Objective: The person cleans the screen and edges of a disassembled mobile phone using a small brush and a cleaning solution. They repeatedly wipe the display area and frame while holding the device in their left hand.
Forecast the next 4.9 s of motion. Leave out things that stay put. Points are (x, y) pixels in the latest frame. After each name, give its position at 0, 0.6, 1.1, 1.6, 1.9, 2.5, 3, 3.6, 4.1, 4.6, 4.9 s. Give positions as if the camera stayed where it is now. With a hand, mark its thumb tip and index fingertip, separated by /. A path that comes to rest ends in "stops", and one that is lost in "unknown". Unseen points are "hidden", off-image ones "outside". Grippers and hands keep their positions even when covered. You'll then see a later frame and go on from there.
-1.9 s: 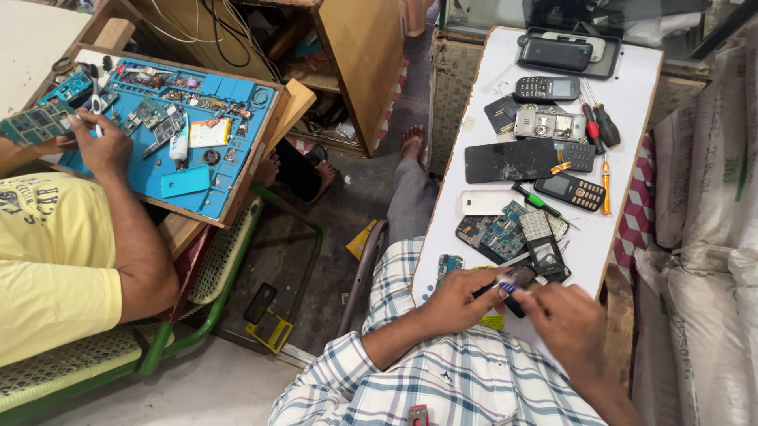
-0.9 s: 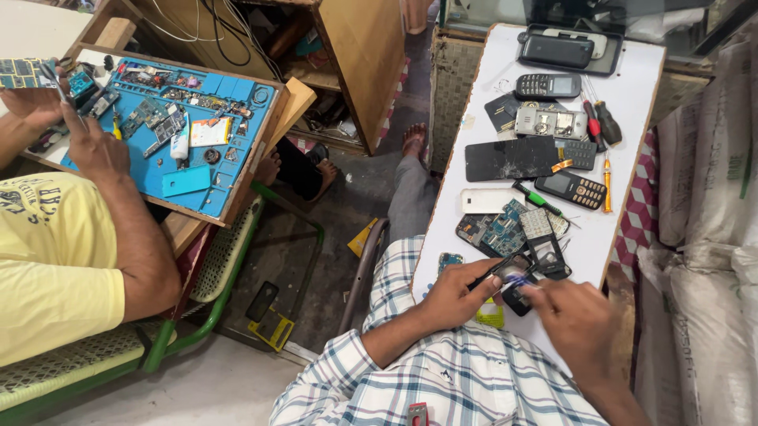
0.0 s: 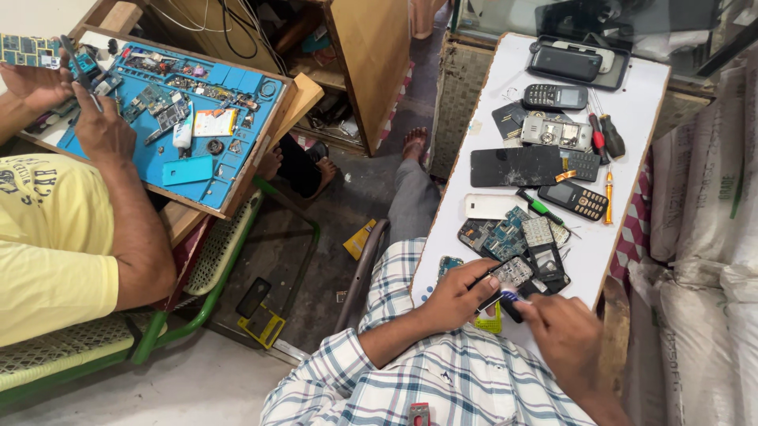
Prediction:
disassembled keypad phone with screen: (502, 280) (497, 276) (502, 279) (502, 280) (500, 280) (506, 282) (492, 271) (484, 271) (482, 265) (490, 267) (492, 268)
small blue and white toothbrush: (521, 302) (549, 293) (548, 291) (549, 291) (548, 286) (524, 305) (556, 282) (517, 271) (522, 269) (531, 263) (512, 281)
left hand: (496, 279)/(507, 274) (492, 277)/(506, 272) (496, 280)/(507, 272) (498, 281)/(509, 272) (499, 284)/(509, 274) (499, 284)/(510, 277) (484, 274)/(496, 255) (485, 274)/(495, 253) (486, 272)/(497, 241) (487, 273)/(499, 249) (488, 273)/(501, 250)
right hand: (530, 299)/(539, 301) (539, 298)/(548, 300) (537, 298)/(540, 296) (535, 300)/(536, 298) (531, 299)/(537, 298) (543, 295)/(546, 297) (552, 294)/(560, 275) (525, 281)/(507, 259) (526, 280)/(503, 258) (539, 275)/(528, 252) (527, 289)/(522, 288)

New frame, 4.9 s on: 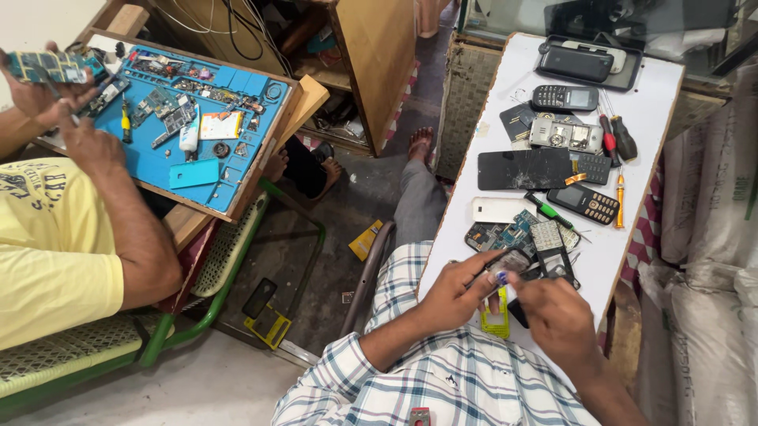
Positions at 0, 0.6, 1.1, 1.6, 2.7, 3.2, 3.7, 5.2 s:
disassembled keypad phone with screen: (499, 271) (499, 272) (502, 273) (502, 274) (496, 268) (500, 272) (499, 266) (507, 296)
small blue and white toothbrush: (519, 284) (534, 274) (517, 288) (555, 269) (541, 270) (530, 270) (535, 277) (561, 286)
left hand: (494, 276)/(507, 252) (497, 278)/(510, 254) (497, 281)/(512, 259) (496, 279)/(509, 259) (496, 276)/(507, 250) (497, 281)/(506, 250) (496, 280)/(504, 252) (498, 291)/(511, 280)
right hand: (534, 293)/(530, 291) (538, 288)/(535, 284) (529, 292)/(522, 282) (549, 286)/(543, 278) (535, 276)/(538, 254) (528, 280)/(529, 258) (532, 284)/(534, 263) (535, 290)/(535, 275)

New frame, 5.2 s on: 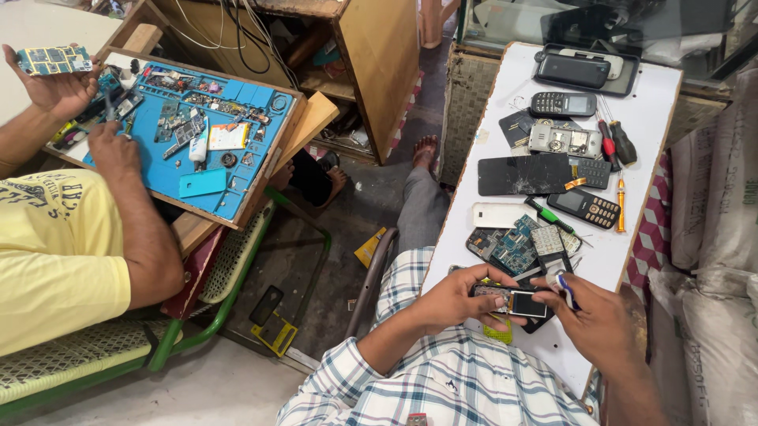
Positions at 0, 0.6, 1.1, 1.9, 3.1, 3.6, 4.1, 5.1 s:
disassembled keypad phone with screen: (510, 302) (501, 268) (495, 270) (488, 270) (489, 268) (484, 267) (486, 273) (470, 262)
small blue and white toothbrush: (565, 291) (602, 289) (529, 276) (511, 275) (519, 282) (542, 278) (530, 280) (536, 277)
left hand: (501, 296)/(515, 285) (488, 268)/(506, 254) (483, 269)/(498, 254) (488, 278)/(493, 257) (484, 270)/(488, 248) (483, 271)/(484, 250) (488, 279)/(490, 256) (473, 266)/(475, 246)
right hand: (539, 296)/(539, 281) (594, 292)/(611, 255) (533, 292)/(523, 258) (526, 294)/(508, 256) (527, 293)/(510, 273) (537, 289)/(525, 269) (543, 294)/(529, 265) (548, 302)/(526, 261)

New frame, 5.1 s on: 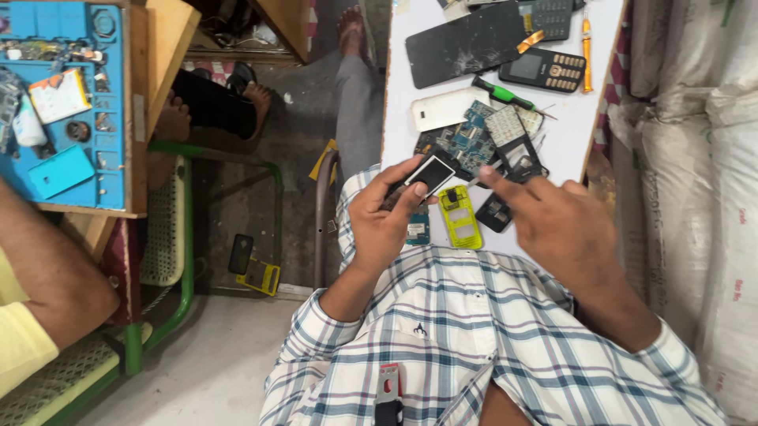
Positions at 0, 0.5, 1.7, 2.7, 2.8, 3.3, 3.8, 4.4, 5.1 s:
disassembled keypad phone with screen: (420, 183) (434, 186) (445, 202) (459, 206) (455, 197) (456, 202) (472, 214) (448, 201) (449, 205)
small blue and white toothbrush: (499, 182) (473, 173) (490, 192) (496, 201) (507, 197) stops
left hand: (425, 187)/(421, 161) (442, 195)/(439, 170) (456, 205)/(460, 171) (467, 213)/(475, 175) (463, 210)/(470, 172) (465, 216)/(475, 179) (471, 222)/(480, 183) (463, 215)/(468, 177) (463, 218)/(471, 179)
right hand: (517, 206)/(484, 168) (492, 190)/(459, 161) (499, 217)/(472, 192) (508, 223)/(491, 193) (514, 219)/(497, 188) (516, 219)/(501, 192) stops

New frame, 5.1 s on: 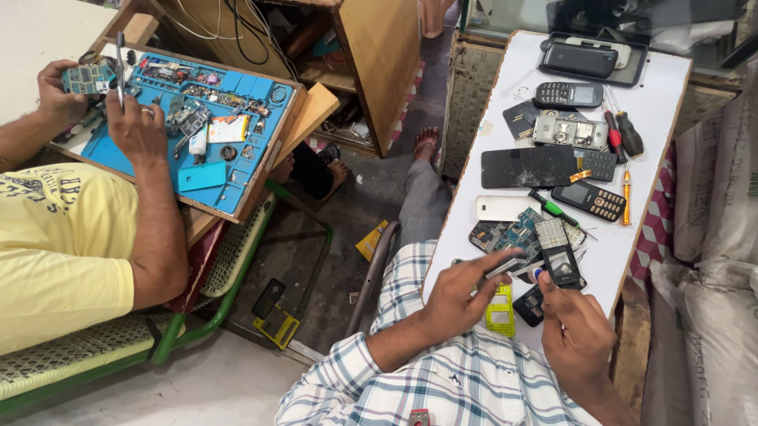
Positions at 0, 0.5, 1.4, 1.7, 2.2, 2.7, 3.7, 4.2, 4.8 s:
disassembled keypad phone with screen: (494, 272) (509, 287) (506, 275) (504, 278) (494, 279) (496, 286) (506, 281) (503, 294) (518, 301)
small blue and white toothbrush: (544, 282) (541, 283) (545, 274) (555, 272) (530, 302) (564, 274) (549, 280) (534, 286) (542, 288)
left hand: (503, 287)/(516, 255) (512, 294)/(522, 263) (507, 289)/(518, 257) (507, 289)/(518, 258) (496, 283)/(504, 259) (487, 273)/(504, 263) (511, 291)/(519, 263) (512, 298)/(517, 270) (518, 310)/(528, 280)
right hand: (546, 300)/(543, 270) (543, 299)/(539, 270) (545, 298)/(535, 270) (547, 296)/(540, 269) (550, 309)/(536, 293) (561, 291)/(550, 270) (559, 303)/(544, 271) (544, 307)/(535, 275) (548, 307)/(541, 279)

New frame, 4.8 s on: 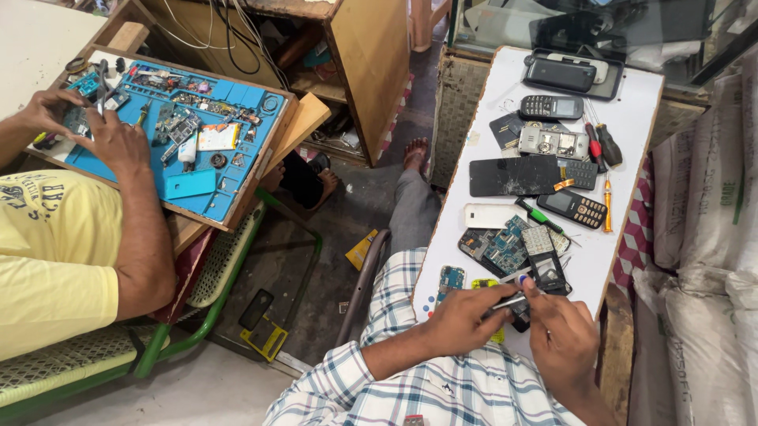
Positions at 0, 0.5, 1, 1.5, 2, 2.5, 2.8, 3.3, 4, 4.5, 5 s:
disassembled keypad phone with screen: (507, 302) (498, 292) (500, 294) (496, 289) (496, 290) (496, 283) (506, 292) (501, 285) (500, 291) stops
small blue and white toothbrush: (529, 289) (533, 289) (529, 292) (527, 293) (528, 293) (530, 297) (535, 294) (542, 286) (550, 278) (526, 296) (517, 299)
left hand: (507, 311)/(516, 281) (501, 303)/(511, 273) (505, 303)/(513, 273) (500, 298)/(511, 268) (500, 299)/(512, 268) (499, 296)/(508, 264) (507, 302)/(517, 271) (501, 296)/(511, 263) (503, 299)/(512, 265) (505, 303)/(516, 265) (499, 303)/(512, 261)
right hand: (536, 308)/(529, 279) (534, 308)/(530, 281) (531, 312)/(528, 286) (527, 311)/(524, 284) (527, 311)/(526, 284) (528, 312)/(528, 290) (531, 310)/(532, 287) (532, 309)/(534, 282) (546, 302)/(540, 278) (527, 307)/(516, 282) (533, 309)/(516, 291)

